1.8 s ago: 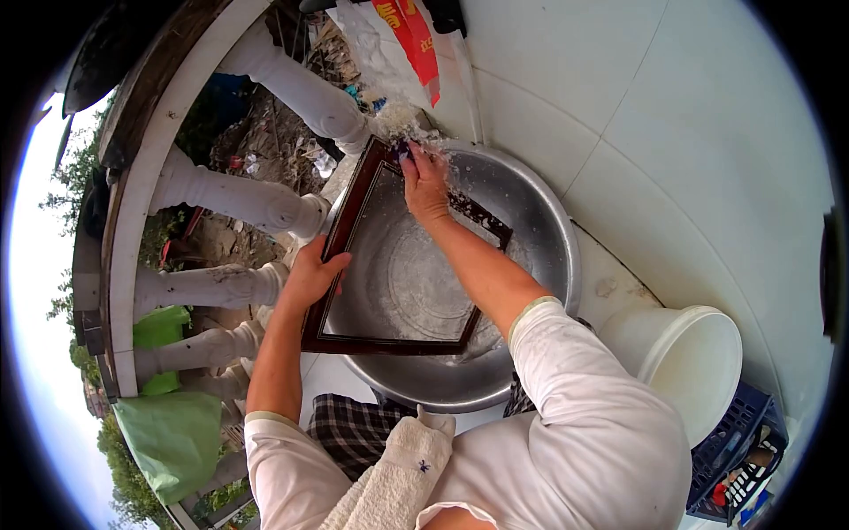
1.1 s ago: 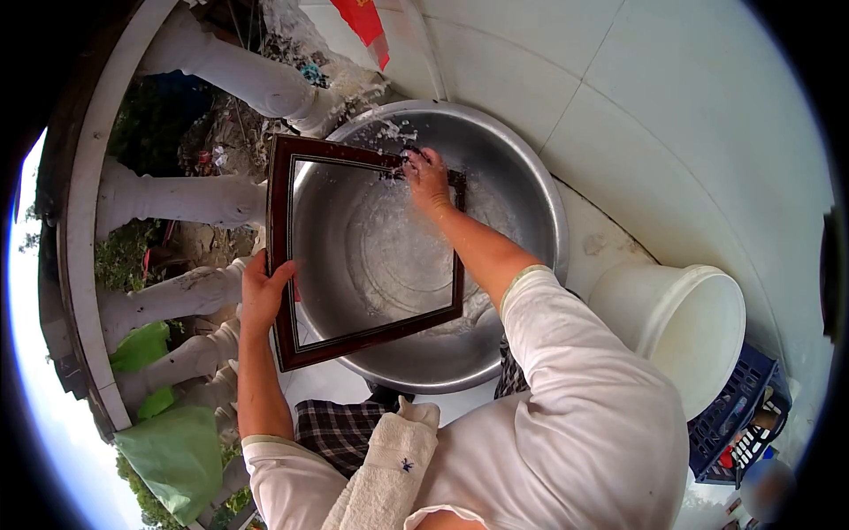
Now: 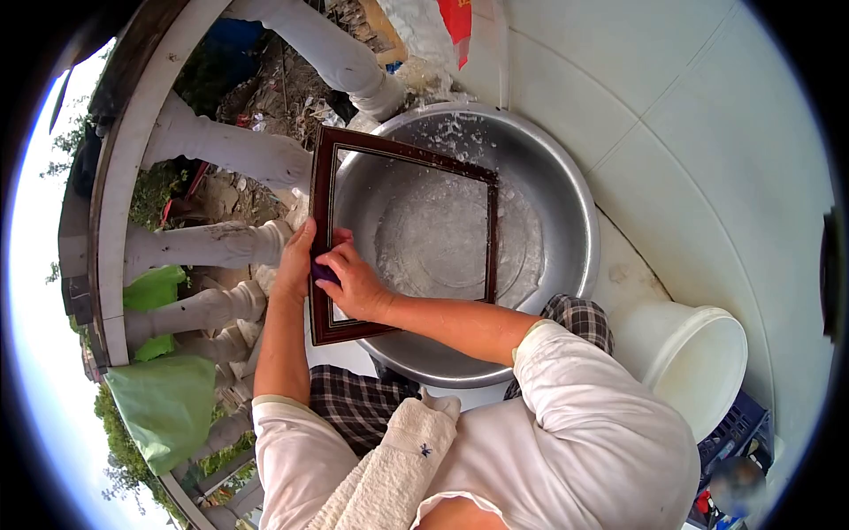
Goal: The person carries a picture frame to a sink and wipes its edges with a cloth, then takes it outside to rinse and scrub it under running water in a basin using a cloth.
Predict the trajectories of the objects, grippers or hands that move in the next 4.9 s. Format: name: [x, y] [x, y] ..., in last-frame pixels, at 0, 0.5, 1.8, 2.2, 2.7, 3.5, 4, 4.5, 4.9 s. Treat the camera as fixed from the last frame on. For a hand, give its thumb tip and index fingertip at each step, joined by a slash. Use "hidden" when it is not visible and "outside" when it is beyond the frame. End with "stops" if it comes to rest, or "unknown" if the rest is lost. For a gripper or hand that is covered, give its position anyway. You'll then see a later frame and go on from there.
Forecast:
brown and orange picture frame: [405, 238] [404, 231] [428, 229] [410, 232] [410, 235] [415, 234] [421, 228] stops
purple cloth: [324, 272] [425, 169] [401, 217] [413, 175] [388, 98] [375, 99] [454, 183] [344, 112] [458, 161]
left hand: [305, 215]/[333, 224] [317, 213]/[330, 216] [388, 243]/[380, 250] [378, 248]/[374, 238] [375, 251]/[372, 233] [380, 260]/[373, 244] [381, 259]/[375, 238] [375, 262]/[365, 225] [377, 260]/[372, 231]
right hand: [321, 279]/[319, 259] [428, 167]/[429, 157] [386, 174]/[386, 181] [376, 191]/[382, 174] [378, 115]/[390, 101] [370, 108]/[381, 97] [468, 162]/[469, 157] [360, 120]/[356, 104] [463, 160]/[465, 150]

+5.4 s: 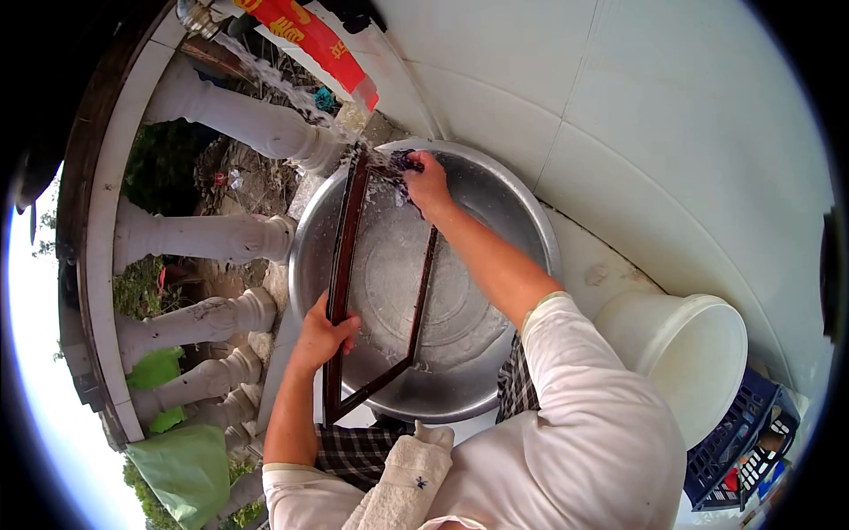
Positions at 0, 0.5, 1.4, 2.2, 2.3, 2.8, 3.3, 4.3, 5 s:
brown and orange picture frame: [381, 278] [371, 282] [368, 299] [365, 305] [366, 306] [374, 300] [356, 269] [360, 272] [344, 256]
purple cloth: [406, 168] [411, 191] [428, 270] [309, 239] [295, 218] [337, 397] [410, 292] [438, 250] [455, 178]
left hand: [359, 321]/[351, 303] [330, 319]/[329, 301] [314, 317]/[312, 318] [277, 298]/[320, 305] [275, 297]/[319, 302] [311, 299]/[335, 307] [349, 304]/[344, 304] [275, 317]/[288, 321] [258, 302]/[274, 305]
right hand: [404, 172]/[407, 158] [411, 191]/[409, 177] [426, 243]/[428, 237] [308, 223]/[307, 217] [292, 234]/[295, 223] [353, 417]/[345, 408] [391, 263]/[407, 285] [448, 236]/[440, 236] [460, 170]/[454, 168]

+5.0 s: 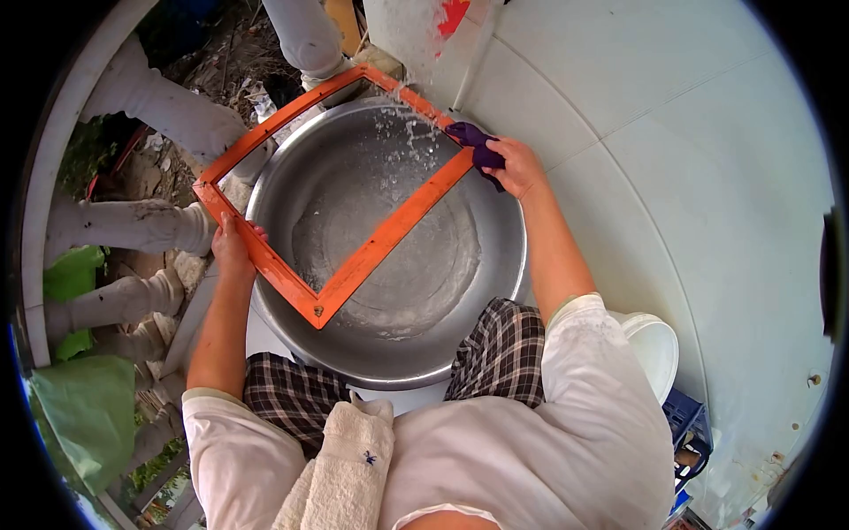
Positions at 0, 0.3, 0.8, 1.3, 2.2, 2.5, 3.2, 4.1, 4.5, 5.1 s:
brown and orange picture frame: [337, 185] [366, 180] [362, 178] [366, 183] [361, 181] [361, 178] [360, 181] [362, 189] stops
purple cloth: [479, 148] [479, 143] [454, 192] [506, 171] [422, 222] [469, 175] [452, 200] [410, 230] [425, 265] [401, 246]
left hand: [224, 209]/[240, 219] [253, 210]/[268, 220] [249, 201]/[265, 210] [256, 206]/[271, 216] [251, 200]/[267, 210] stops
right hand: [488, 144]/[480, 140] [472, 143]/[480, 136] [466, 170]/[476, 165] [498, 168]/[505, 163] [429, 226]/[426, 217] [467, 186]/[466, 178] [455, 221]/[456, 205] [419, 245]/[407, 234] [422, 253]/[418, 237] [414, 269]/[399, 250]

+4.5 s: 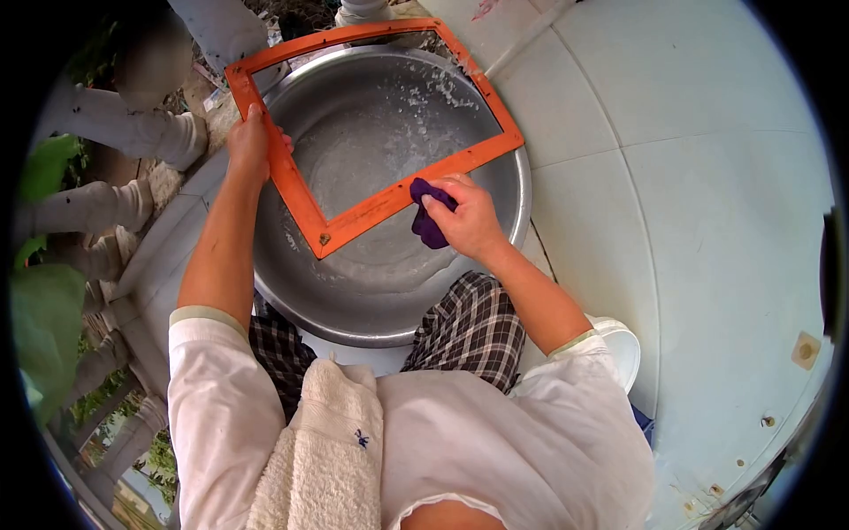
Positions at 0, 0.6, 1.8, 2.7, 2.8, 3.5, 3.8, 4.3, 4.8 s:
purple cloth: [430, 212] [406, 189] [458, 238] [447, 238] [447, 238] [454, 237] [458, 168] [400, 204] [425, 179]
left hand: [255, 105]/[269, 120] [256, 104]/[269, 121] [253, 117]/[265, 126] [254, 116]/[266, 128] [255, 117]/[267, 128] [263, 131]/[283, 134] [259, 148]/[280, 148] [273, 143]/[292, 148] [275, 140]/[293, 144]
right hand: [425, 202]/[424, 185] [409, 218]/[399, 195] [455, 216]/[452, 192] unknown

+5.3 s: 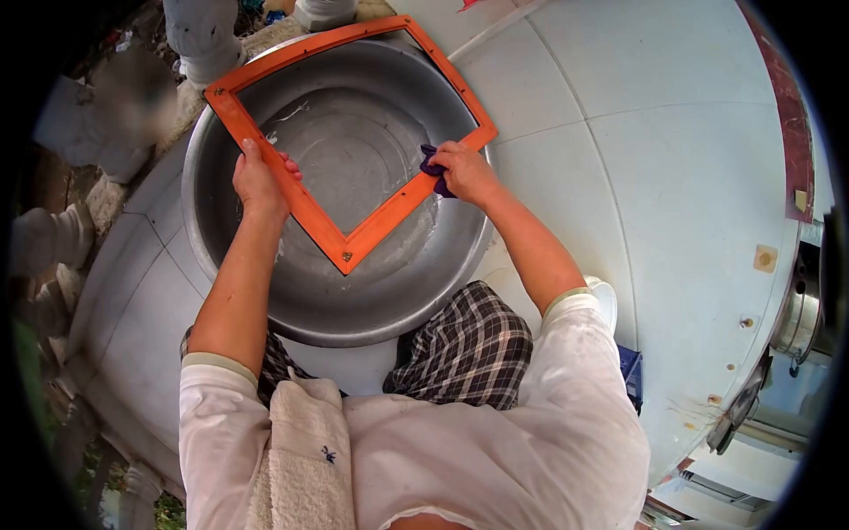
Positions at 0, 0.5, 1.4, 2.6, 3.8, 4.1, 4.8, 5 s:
purple cloth: [435, 170] [414, 207] [374, 227] [378, 233] [289, 229] [339, 267] [372, 229] [314, 262]
left hand: [246, 139]/[268, 148] [247, 134]/[270, 141] [250, 132]/[272, 141] [253, 134]/[274, 141] [240, 139]/[280, 136] stops
right hand: [442, 170]/[429, 166] [426, 198]/[414, 188] [393, 224]/[384, 217] [393, 241]/[380, 218] [312, 206]/[296, 199] [362, 257]/[348, 250] [395, 221]/[378, 210] [357, 271]/[335, 259]

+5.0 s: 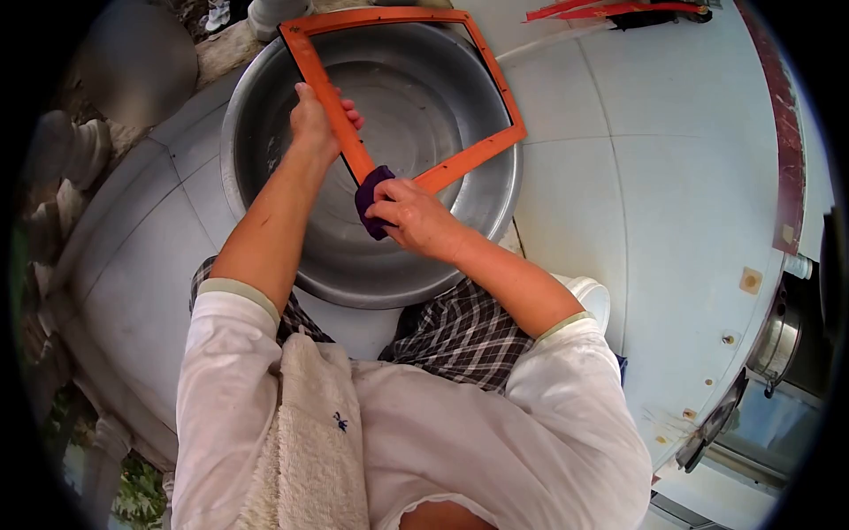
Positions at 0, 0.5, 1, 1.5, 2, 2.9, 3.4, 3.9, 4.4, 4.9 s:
purple cloth: [374, 201] [375, 201] [376, 191] [388, 140] [355, 147] [298, 43] [290, 45] [330, 107] [389, 62] [346, 72]
left hand: [299, 86]/[341, 92] [300, 88]/[344, 93] [302, 87]/[345, 93] [306, 83]/[352, 78] [305, 73]/[347, 68] [311, 74]/[352, 68] [314, 70]/[356, 73] [303, 73]/[344, 69] [294, 81]/[333, 80] [296, 81]/[333, 89]
right hand: [393, 225]/[376, 210] [375, 180]/[375, 169] [364, 166]/[372, 158] [374, 121]/[382, 111] [354, 122]/[339, 114] [312, 46]/[304, 28] [301, 36]/[289, 27] [337, 108]/[338, 99] [384, 55]/[380, 50] [346, 73]/[344, 69]

